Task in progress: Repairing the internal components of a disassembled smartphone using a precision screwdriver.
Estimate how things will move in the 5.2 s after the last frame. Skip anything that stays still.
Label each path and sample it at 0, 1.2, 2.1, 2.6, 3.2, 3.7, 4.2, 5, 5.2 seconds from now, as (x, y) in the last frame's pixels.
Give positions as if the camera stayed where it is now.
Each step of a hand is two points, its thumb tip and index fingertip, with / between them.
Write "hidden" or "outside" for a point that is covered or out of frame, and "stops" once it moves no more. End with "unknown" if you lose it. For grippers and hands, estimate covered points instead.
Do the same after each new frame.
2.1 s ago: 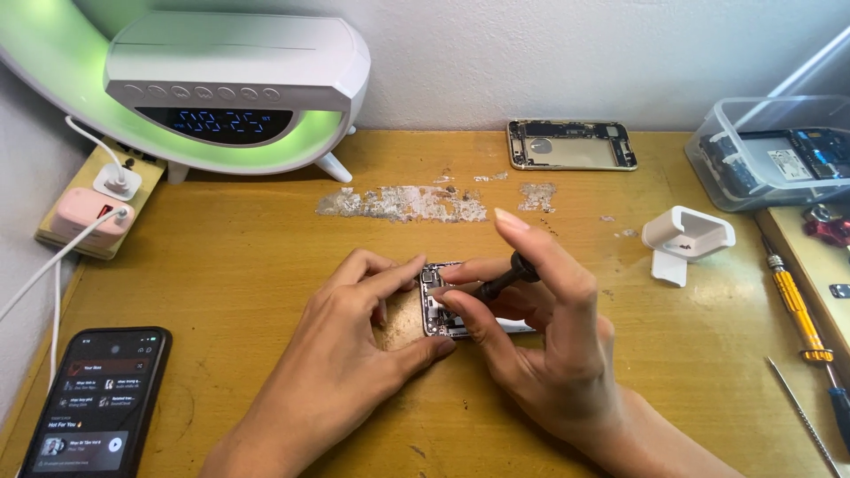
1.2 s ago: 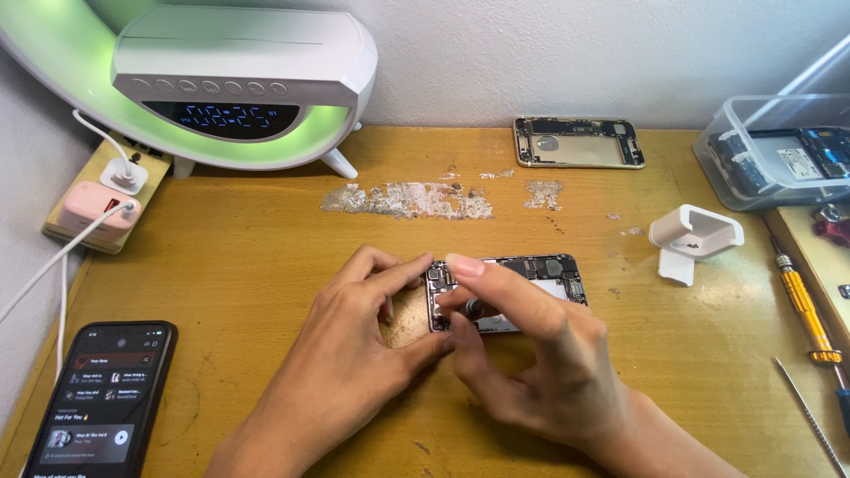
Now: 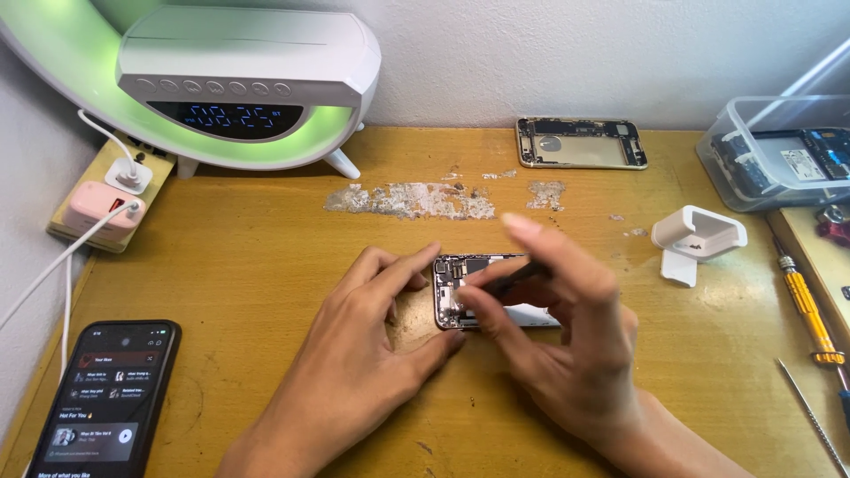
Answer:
black precision screwdriver: (505, 281) (497, 280) (499, 280) (499, 282) (486, 291) (484, 295) (482, 297) (507, 276) (523, 267)
left hand: (460, 336)/(440, 243) (431, 332)/(431, 289) (399, 317)/(443, 290) (398, 318)/(444, 293) (399, 317)/(441, 296) (397, 317)/(439, 305) (399, 317)/(441, 297) (403, 317)/(445, 292) (436, 333)/(453, 294)
right hand: (467, 301)/(523, 229) (465, 300)/(518, 230) (466, 295)/(520, 233) (462, 296)/(519, 235) (447, 308)/(499, 252) (458, 306)/(487, 264) (447, 312)/(488, 266) (483, 294)/(536, 223) (499, 282)/(569, 194)

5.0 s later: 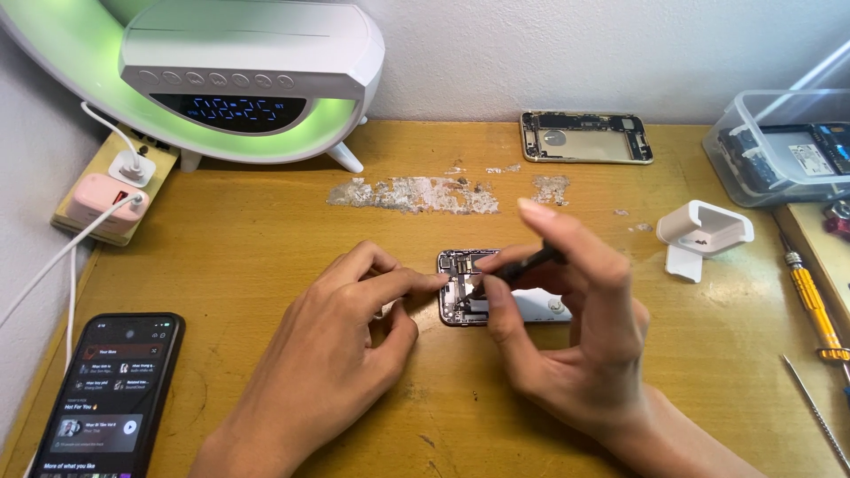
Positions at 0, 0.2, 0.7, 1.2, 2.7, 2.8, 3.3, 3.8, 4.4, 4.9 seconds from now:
black precision screwdriver: (511, 270) (528, 261) (514, 266) (505, 278) (471, 305) (473, 305) (474, 300) (479, 297) (479, 294) (485, 287)
left hand: (406, 311)/(449, 286) (440, 326)/(457, 287) (435, 320)/(429, 315) (442, 323)/(429, 318) (448, 330)/(450, 293) stops
right hand: (487, 287)/(542, 215) (503, 276)/(575, 186) (488, 281)/(535, 201) (477, 293)/(516, 232) (445, 321)/(481, 276) (450, 310)/(481, 276) (465, 320)/(481, 272) (447, 315)/(492, 269) (451, 311)/(484, 256) (467, 301)/(501, 242)

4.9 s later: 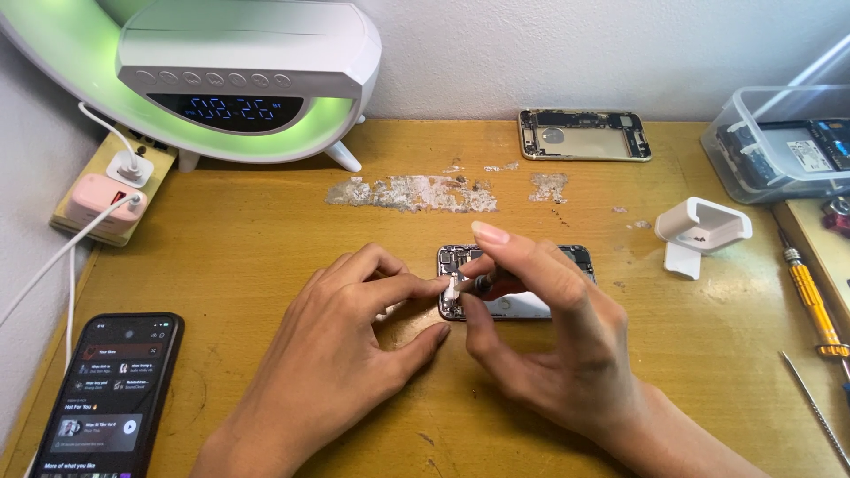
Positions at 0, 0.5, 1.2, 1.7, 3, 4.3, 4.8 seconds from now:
black precision screwdriver: (482, 284) (515, 262) (504, 259) (485, 274) (475, 285) (526, 245) (521, 249)
left hand: (442, 329)/(449, 291) (440, 331)/(450, 288) (441, 326)/(422, 322) (439, 326)/(420, 315) (444, 329)/(455, 280) (432, 323)/(427, 318) (433, 327)/(427, 307)
right hand: (464, 298)/(497, 239) (481, 286)/(553, 194) (472, 286)/(532, 199) (455, 296)/(510, 227) (456, 301)/(489, 244) (493, 271)/(570, 180) (492, 273)/(558, 183)

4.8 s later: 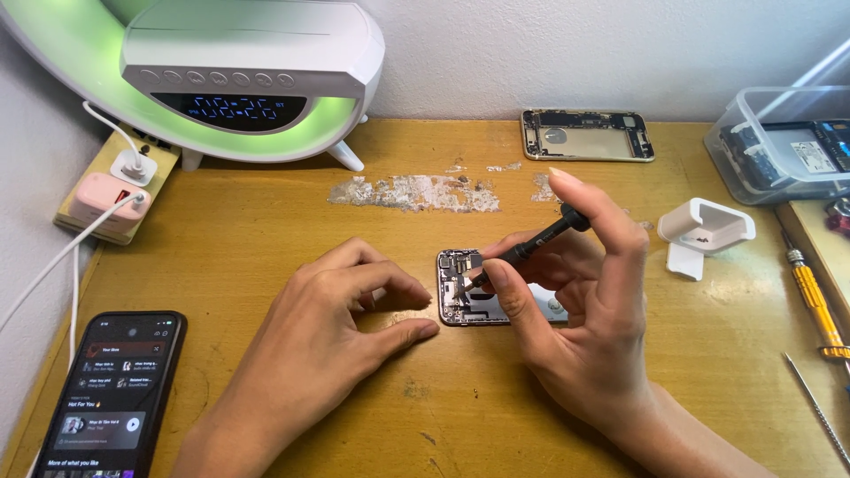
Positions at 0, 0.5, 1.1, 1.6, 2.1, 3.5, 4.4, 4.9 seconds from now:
black precision screwdriver: (525, 250) (519, 250) (521, 249) (520, 249) (520, 243) (501, 257) stops
left hand: (435, 327)/(429, 308) (432, 320)/(430, 315) (414, 313)/(420, 308) (424, 316)/(423, 305) (475, 335)/(447, 252) (483, 342)/(455, 262) stops
right hand: (495, 274)/(562, 184) (491, 273)/(550, 187) (494, 270)/(552, 185) (493, 271)/(552, 185) (492, 265)/(562, 170) (475, 275)/(516, 215) (484, 277)/(513, 210) (476, 277)/(520, 202)

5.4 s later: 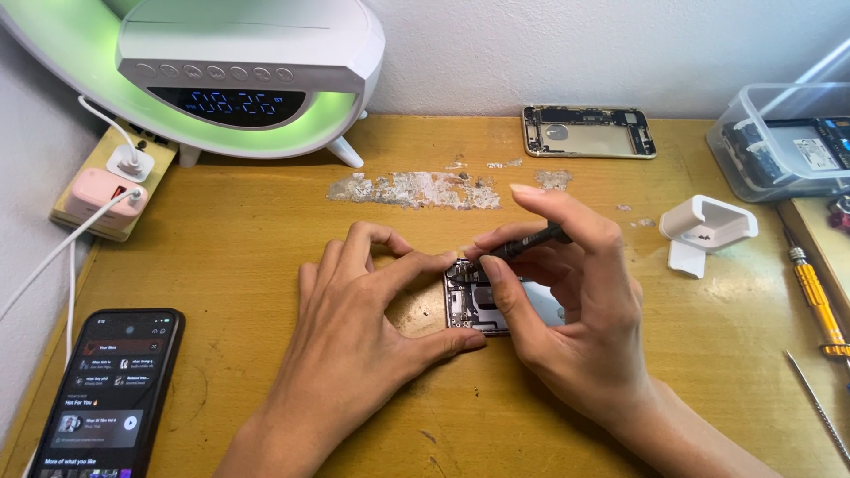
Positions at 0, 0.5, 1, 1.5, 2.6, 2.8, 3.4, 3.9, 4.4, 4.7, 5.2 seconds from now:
black precision screwdriver: (515, 246) (520, 244) (522, 243) (522, 243) (521, 243) (524, 242) (525, 242) (526, 243) (532, 240) stops
left hand: (479, 342)/(456, 261) (478, 342)/(457, 261) (478, 343)/(455, 260) (479, 342)/(454, 262) (481, 343)/(453, 261) (481, 343)/(453, 261) (481, 344)/(454, 262) (480, 342)/(453, 264) (453, 292)/(447, 272) (432, 279)/(434, 276) (429, 282)/(433, 273)
right hand: (489, 268)/(527, 197) (495, 261)/(537, 193) (497, 261)/(538, 195) (498, 260)/(537, 195) (498, 260)/(536, 197) (497, 262)/(538, 201) (498, 260)/(541, 202) (500, 258)/(544, 200) (501, 256)/(557, 195) (504, 248)/(562, 191) (501, 249)/(553, 191)

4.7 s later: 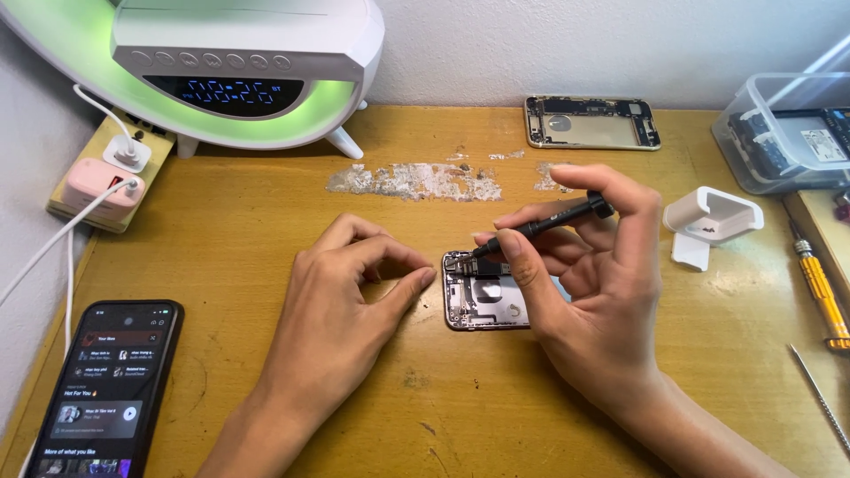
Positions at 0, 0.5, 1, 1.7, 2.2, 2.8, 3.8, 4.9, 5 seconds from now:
black precision screwdriver: (531, 230) (533, 226) (528, 230) (485, 230) (467, 238) (470, 235) (480, 234) (510, 214) (509, 214)
left hand: (432, 271)/(433, 269) (429, 274)/(432, 266) (430, 273)/(431, 267) (461, 300)/(447, 259) (462, 295)/(442, 267) (456, 297)/(447, 261) (458, 296)/(447, 261) (426, 266)/(428, 258) (433, 270)/(433, 253)
right hand: (505, 239)/(563, 181) (501, 241)/(554, 181) (496, 244)/(550, 189) (458, 231)/(470, 174) (434, 235)/(453, 193) (461, 231)/(466, 182) (446, 234)/(480, 185) (471, 213)/(528, 151) (472, 214)/(524, 151)

